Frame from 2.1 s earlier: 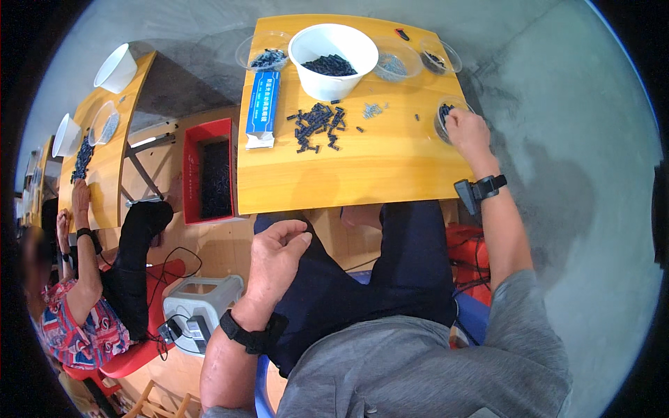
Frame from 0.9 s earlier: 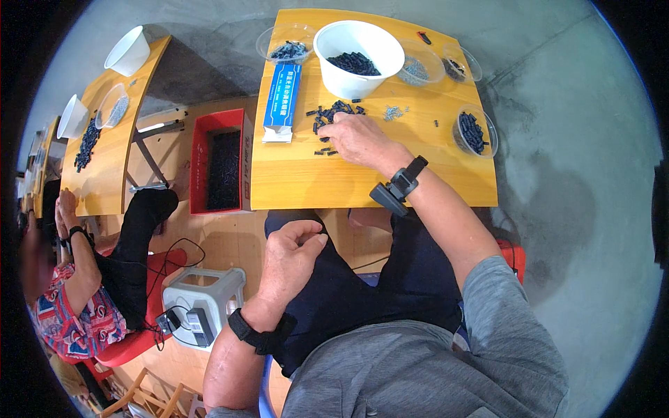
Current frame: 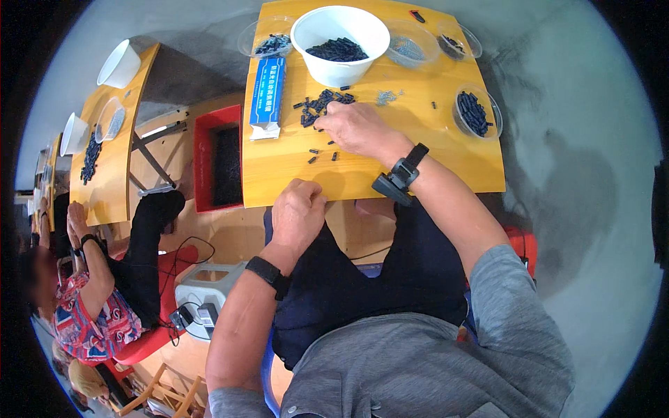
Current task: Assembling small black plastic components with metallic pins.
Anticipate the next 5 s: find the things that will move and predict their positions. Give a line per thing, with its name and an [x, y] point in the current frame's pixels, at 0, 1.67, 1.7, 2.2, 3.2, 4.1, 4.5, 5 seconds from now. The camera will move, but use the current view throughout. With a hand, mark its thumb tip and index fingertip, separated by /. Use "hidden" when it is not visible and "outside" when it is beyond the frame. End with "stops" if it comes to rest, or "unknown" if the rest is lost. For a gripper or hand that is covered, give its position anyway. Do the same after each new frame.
small black plastic plug: hidden [308, 158] [308, 158] [308, 158] [321, 158] [326, 151] stops
left hand: [320, 198]/[315, 192] [299, 181]/[303, 177] [298, 181]/[303, 177] [301, 175]/[302, 168] [316, 162]/[316, 158] [325, 158]/[316, 151] stops
right hand: [329, 127]/[322, 127] [324, 163]/[323, 157] [326, 162]/[325, 156] [359, 147]/[362, 133] [355, 149]/[358, 137] [360, 153]/[371, 120] [352, 155]/[357, 126] [345, 153]/[354, 124]

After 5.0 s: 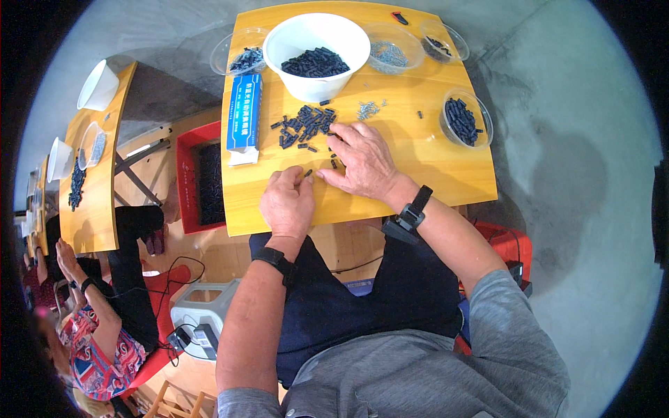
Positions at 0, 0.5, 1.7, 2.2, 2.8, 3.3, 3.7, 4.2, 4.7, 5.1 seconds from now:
left hand: [307, 180]/[299, 173] [307, 179]/[299, 173] [307, 181]/[300, 174] [305, 180]/[300, 173] [305, 180]/[300, 173] [305, 180]/[301, 173] [305, 178]/[299, 171] [305, 176]/[302, 164] [297, 180]/[297, 159] [298, 178]/[291, 156]
right hand: [326, 173]/[334, 142] [331, 176]/[338, 144] [354, 111]/[348, 102] [350, 122]/[346, 117] [373, 114]/[363, 108] [359, 115]/[359, 118] [348, 139]/[350, 141] [326, 171]/[329, 145] [313, 172]/[313, 154] [306, 167]/[305, 152]

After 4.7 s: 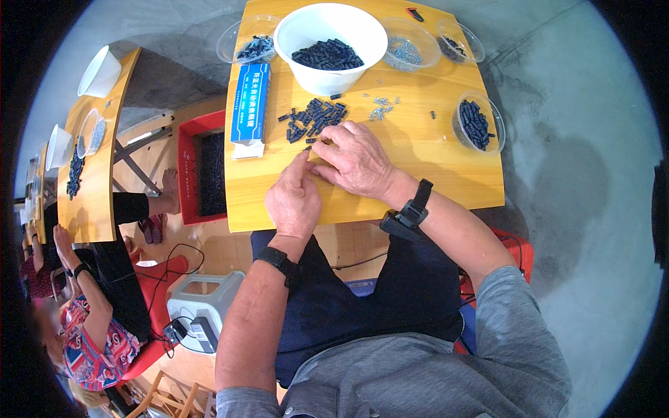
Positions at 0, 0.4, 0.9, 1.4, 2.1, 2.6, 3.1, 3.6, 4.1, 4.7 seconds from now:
black plastic sleeve: hidden hidden hidden hidden hidden hidden [339, 111] [341, 130] [344, 153] [344, 187]
left hand: [304, 175]/[304, 154] [305, 174]/[298, 151] [305, 172]/[303, 159] [300, 175]/[301, 162] [302, 174]/[301, 163] [305, 174]/[302, 164] [305, 173]/[302, 163] [305, 173]/[302, 163] [307, 173]/[303, 160] [343, 194]/[343, 185]
right hand: [320, 169]/[321, 150] [314, 163]/[313, 147] [324, 162]/[323, 157] [390, 151]/[390, 151] [406, 127]/[405, 121] [344, 126]/[336, 121] [344, 130]/[339, 125] [346, 134]/[347, 130] [354, 152]/[344, 151] [354, 187]/[352, 190]

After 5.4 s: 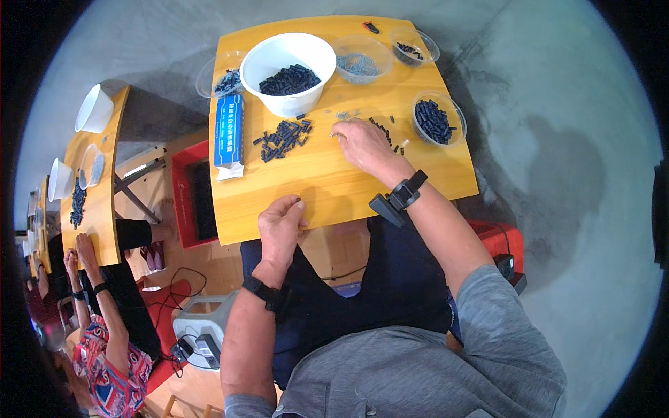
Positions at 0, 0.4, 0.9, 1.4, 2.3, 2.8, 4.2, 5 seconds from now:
black plastic sleeve: [299, 200] [303, 201] [303, 201] [302, 201] [307, 229] hidden [307, 268] [303, 261]
small metal pin: hidden hidden hidden hidden [311, 233] hidden [308, 276] hidden
left hand: [302, 204]/[301, 200] [306, 205]/[303, 200] [306, 206]/[302, 200] [305, 207]/[304, 202] [308, 236]/[310, 228] [311, 259]/[315, 254] [306, 272]/[313, 266] [302, 267]/[307, 262]
right hand: [346, 135]/[340, 131] [352, 139]/[345, 134] [353, 140]/[350, 135] [356, 134]/[353, 131] [321, 226]/[314, 230] [322, 260]/[317, 262] [319, 277]/[315, 276] [317, 143]/[309, 137]

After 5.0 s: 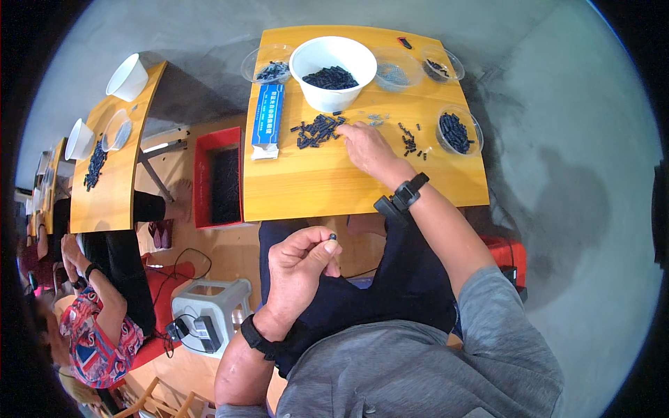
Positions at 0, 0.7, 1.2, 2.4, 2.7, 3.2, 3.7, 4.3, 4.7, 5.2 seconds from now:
black plastic sleeve: [332, 237] [324, 231] hidden [310, 222] [309, 221] [310, 223] [309, 226] [320, 228] stops
right hand: [349, 139]/[342, 133] [351, 139]/[349, 138] [346, 138]/[342, 138] [328, 210]/[317, 207] [322, 214]/[313, 212] [325, 220]/[315, 213] [320, 225]/[314, 223] [328, 221]/[319, 219] [325, 212]/[321, 220] [322, 220]/[321, 228]

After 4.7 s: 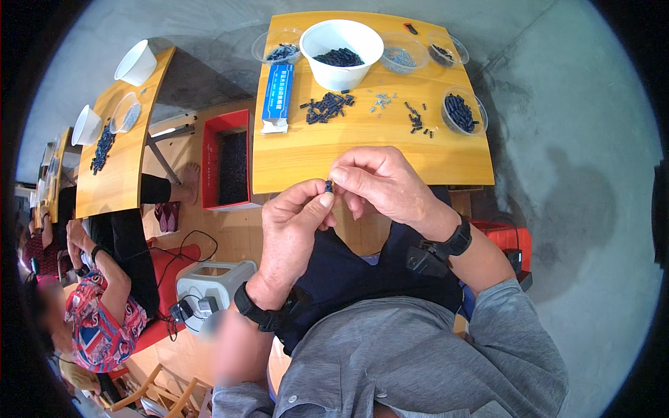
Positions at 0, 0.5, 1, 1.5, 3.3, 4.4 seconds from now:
small black plastic plug: [328, 183] [329, 183] [329, 182] [337, 193] hidden hidden
left hand: [328, 194]/[335, 188] [331, 198]/[334, 192] [328, 196]/[330, 186] [332, 205]/[340, 194] [324, 203]/[324, 187] [324, 209]/[323, 203]
right hand: [336, 174]/[331, 183] [332, 182]/[331, 191] [344, 159]/[339, 187] [341, 172]/[339, 222] [438, 108]/[445, 123] [348, 106]/[344, 107]

